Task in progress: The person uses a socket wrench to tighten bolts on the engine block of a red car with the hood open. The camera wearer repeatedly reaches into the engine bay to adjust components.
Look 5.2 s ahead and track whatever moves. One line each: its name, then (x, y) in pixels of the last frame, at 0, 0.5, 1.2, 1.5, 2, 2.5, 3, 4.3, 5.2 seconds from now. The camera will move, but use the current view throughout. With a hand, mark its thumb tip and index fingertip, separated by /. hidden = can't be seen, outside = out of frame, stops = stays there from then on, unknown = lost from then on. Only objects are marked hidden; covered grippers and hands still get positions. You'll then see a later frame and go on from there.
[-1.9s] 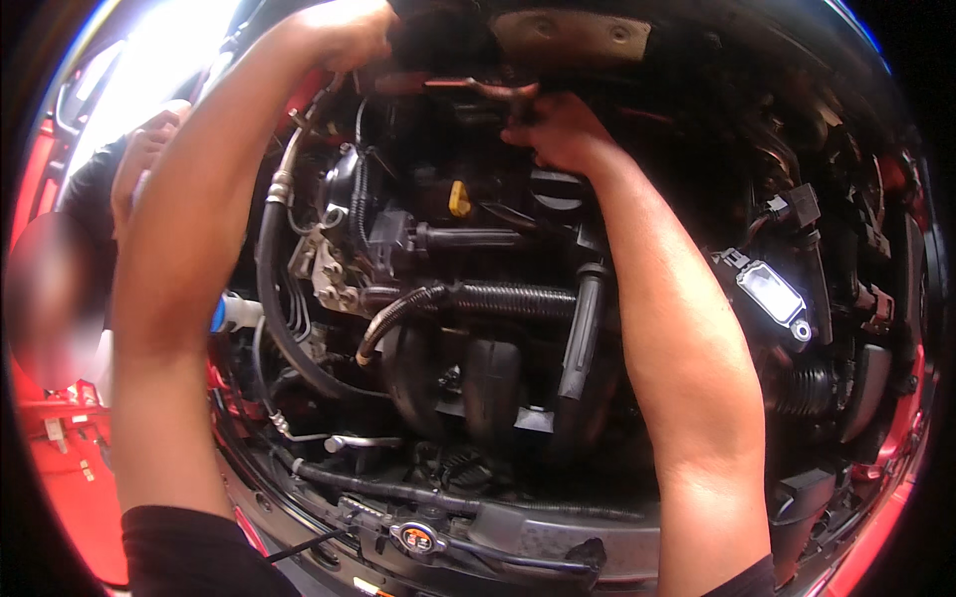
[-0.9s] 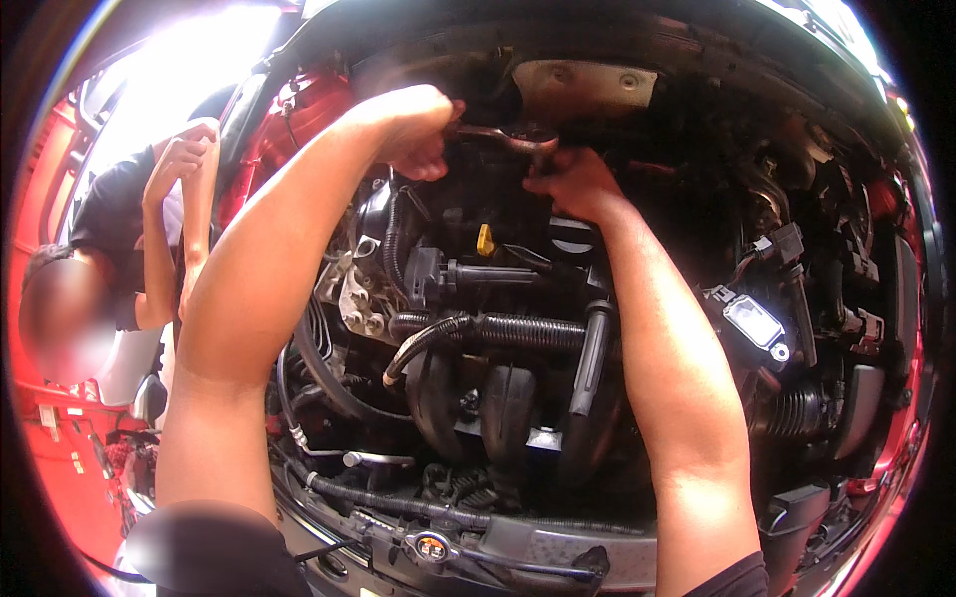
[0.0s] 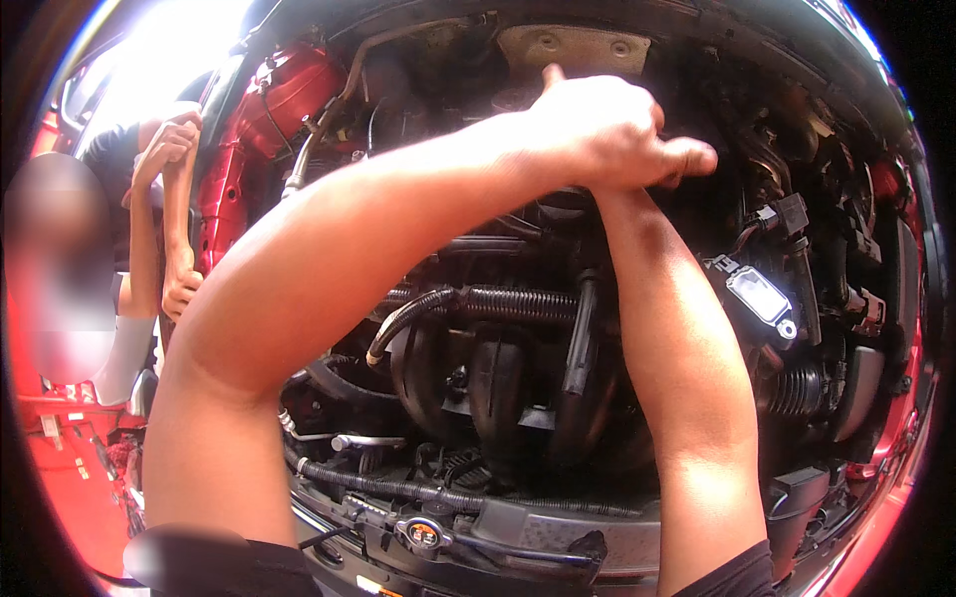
metal ratchet socket wrench: (517, 100) (449, 116) (482, 83) (543, 101) (539, 236) (454, 98) (498, 85) (498, 87) (451, 127)
left hand: (686, 167)/(625, 145) (375, 143)/(403, 59) (440, 90)/(422, 76) (616, 77)/(594, 77) (578, 198)/(558, 159) (402, 102)/(431, 26) (484, 74)/(470, 64) (470, 77)/(452, 75) (408, 153)/(440, 88)
right hand: (517, 146)/(519, 127) (501, 148)/(510, 128) (509, 146)/(522, 135) (495, 149)/(503, 123) (500, 146)/(510, 125) (501, 148)/(514, 135) (494, 146)/(498, 115) (493, 145)/(506, 135) (497, 147)/(507, 129)

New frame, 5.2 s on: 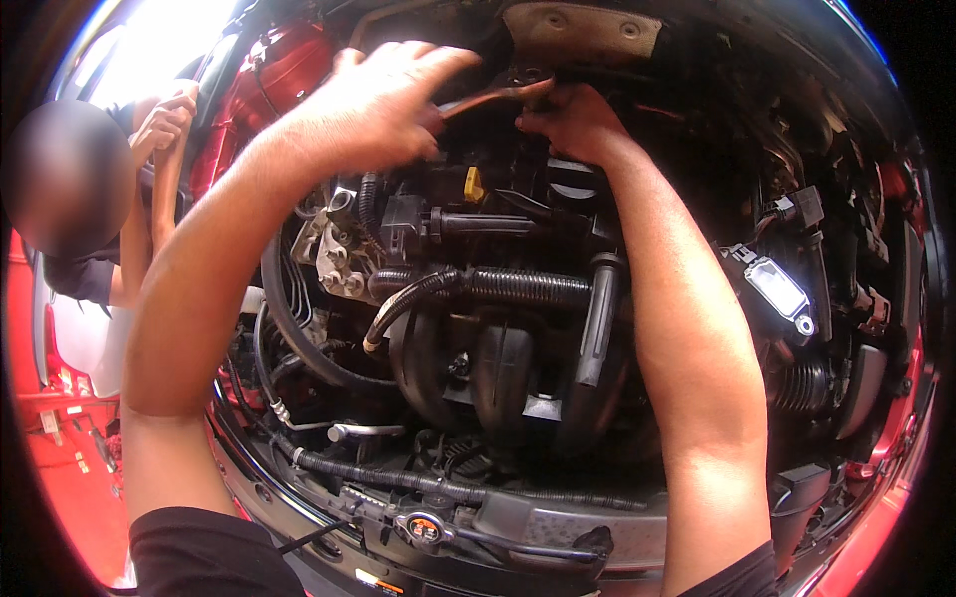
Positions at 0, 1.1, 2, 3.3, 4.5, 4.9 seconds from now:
metal ratchet socket wrench: (468, 103) (670, 173) (503, 63) (483, 86) (530, 93) (457, 160)
left hand: (423, 127)/(458, 61) (700, 134)/(649, 123) (535, 34)/(523, 34) (436, 82)/(500, 43) (486, 95)/(503, 75) (539, 134)/(514, 120)
right hand: (515, 125)/(524, 107) (530, 125)/(533, 104) (508, 122)/(519, 113) (522, 134)/(530, 116) (516, 129)/(515, 104) (544, 129)/(541, 109)

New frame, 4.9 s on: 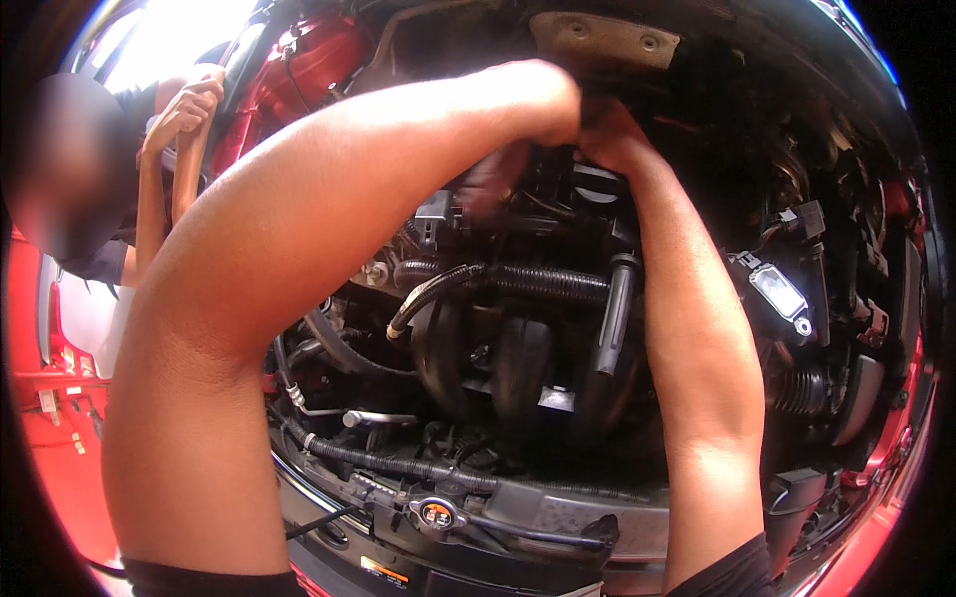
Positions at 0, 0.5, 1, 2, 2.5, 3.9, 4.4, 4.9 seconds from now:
metal ratchet socket wrench: (505, 164) (545, 176) (584, 112) (641, 135) (635, 141) (643, 124) stops
left hand: (583, 146)/(560, 131) (563, 136)/(552, 124) (546, 131)/(540, 121) (624, 89)/(611, 90) (613, 87)/(610, 87) (603, 118)/(594, 81) stops
right hand: (587, 142)/(585, 122) (566, 143)/(565, 116) (561, 134)/(557, 117) (643, 150)/(670, 177) (631, 159)/(661, 187) (650, 136)/(689, 156) (649, 140)/(692, 164) (652, 140)/(692, 164)

